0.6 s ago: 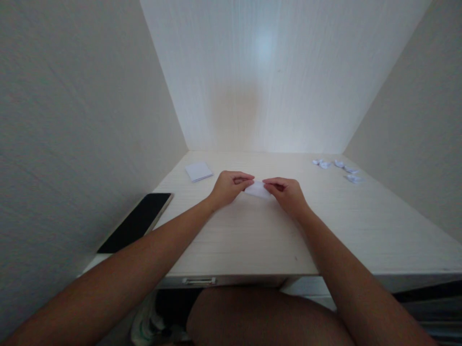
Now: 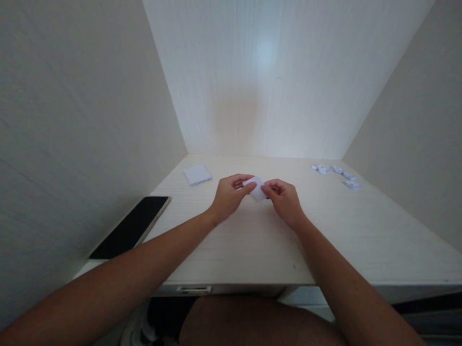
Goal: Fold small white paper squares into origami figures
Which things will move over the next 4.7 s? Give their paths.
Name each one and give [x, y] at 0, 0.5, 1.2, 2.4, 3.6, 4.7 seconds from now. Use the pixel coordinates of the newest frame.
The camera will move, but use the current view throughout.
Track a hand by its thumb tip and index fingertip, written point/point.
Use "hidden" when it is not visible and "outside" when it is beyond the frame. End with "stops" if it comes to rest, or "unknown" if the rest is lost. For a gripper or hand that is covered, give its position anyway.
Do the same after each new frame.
left hand: [257, 184]/[255, 179] [260, 187]/[257, 180] [257, 190]/[252, 179] [248, 198]/[252, 188] [249, 200]/[250, 193] [249, 199]/[248, 194]
right hand: [261, 186]/[261, 189] [261, 185]/[261, 187] [266, 184]/[270, 182] [268, 199]/[264, 193] stops

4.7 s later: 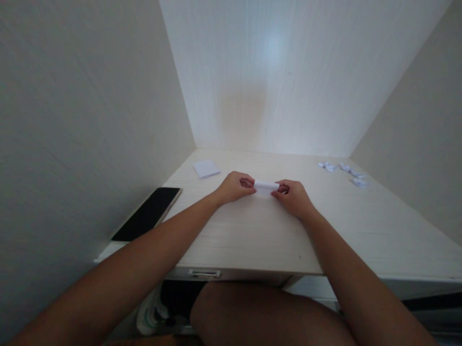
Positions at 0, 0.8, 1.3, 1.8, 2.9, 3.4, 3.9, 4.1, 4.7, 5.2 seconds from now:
small white paper square: [266, 189] [259, 194] [256, 198] [254, 202] [255, 198] [255, 198] [255, 199] [255, 198] [258, 196] [259, 194]
left hand: [256, 192]/[255, 187] [267, 189]/[264, 186] [268, 191]/[265, 192] [268, 193]/[264, 195] [263, 193]/[260, 197] [258, 192]/[256, 196] [253, 192]/[249, 196] [252, 191]/[249, 193] [252, 185]/[249, 189] [252, 185]/[251, 189]
right hand: [273, 194]/[272, 189] [266, 199]/[264, 189] [265, 203]/[260, 190] [263, 206]/[258, 194] [265, 204]/[261, 190] [265, 204]/[261, 191] [266, 204]/[262, 192] [266, 203]/[262, 192] [268, 201]/[265, 189] [269, 198]/[264, 190]

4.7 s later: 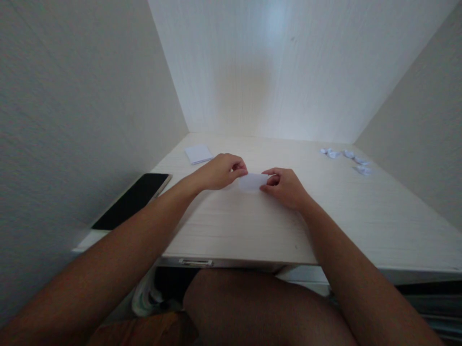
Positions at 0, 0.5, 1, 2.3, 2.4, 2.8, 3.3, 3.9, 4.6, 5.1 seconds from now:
small white paper square: [253, 184] [254, 181] [254, 176] hidden hidden [286, 158] [267, 173] [268, 190] [257, 194] hidden
left hand: [246, 172]/[244, 175] [246, 171]/[245, 175] [253, 169]/[253, 172] [263, 167]/[263, 169] [265, 168]/[263, 172] [234, 155]/[235, 159] [256, 167]/[255, 163] [269, 223]/[266, 194] [255, 226]/[255, 190] [251, 225]/[253, 191]
right hand: [264, 188]/[261, 176] [264, 186]/[260, 176] [257, 173]/[256, 175] [270, 168]/[264, 170] [271, 169]/[263, 172] [299, 162]/[291, 162] [281, 164]/[278, 174] [273, 180]/[269, 176] [258, 209]/[262, 186] [251, 210]/[252, 190]

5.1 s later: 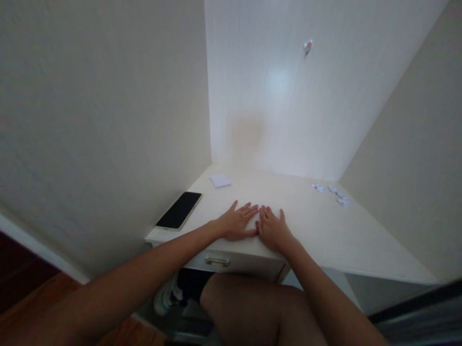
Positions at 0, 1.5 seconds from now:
left hand: [260, 233]/[261, 210] [261, 229]/[264, 222]
right hand: [259, 223]/[260, 209] [260, 260]/[261, 243]

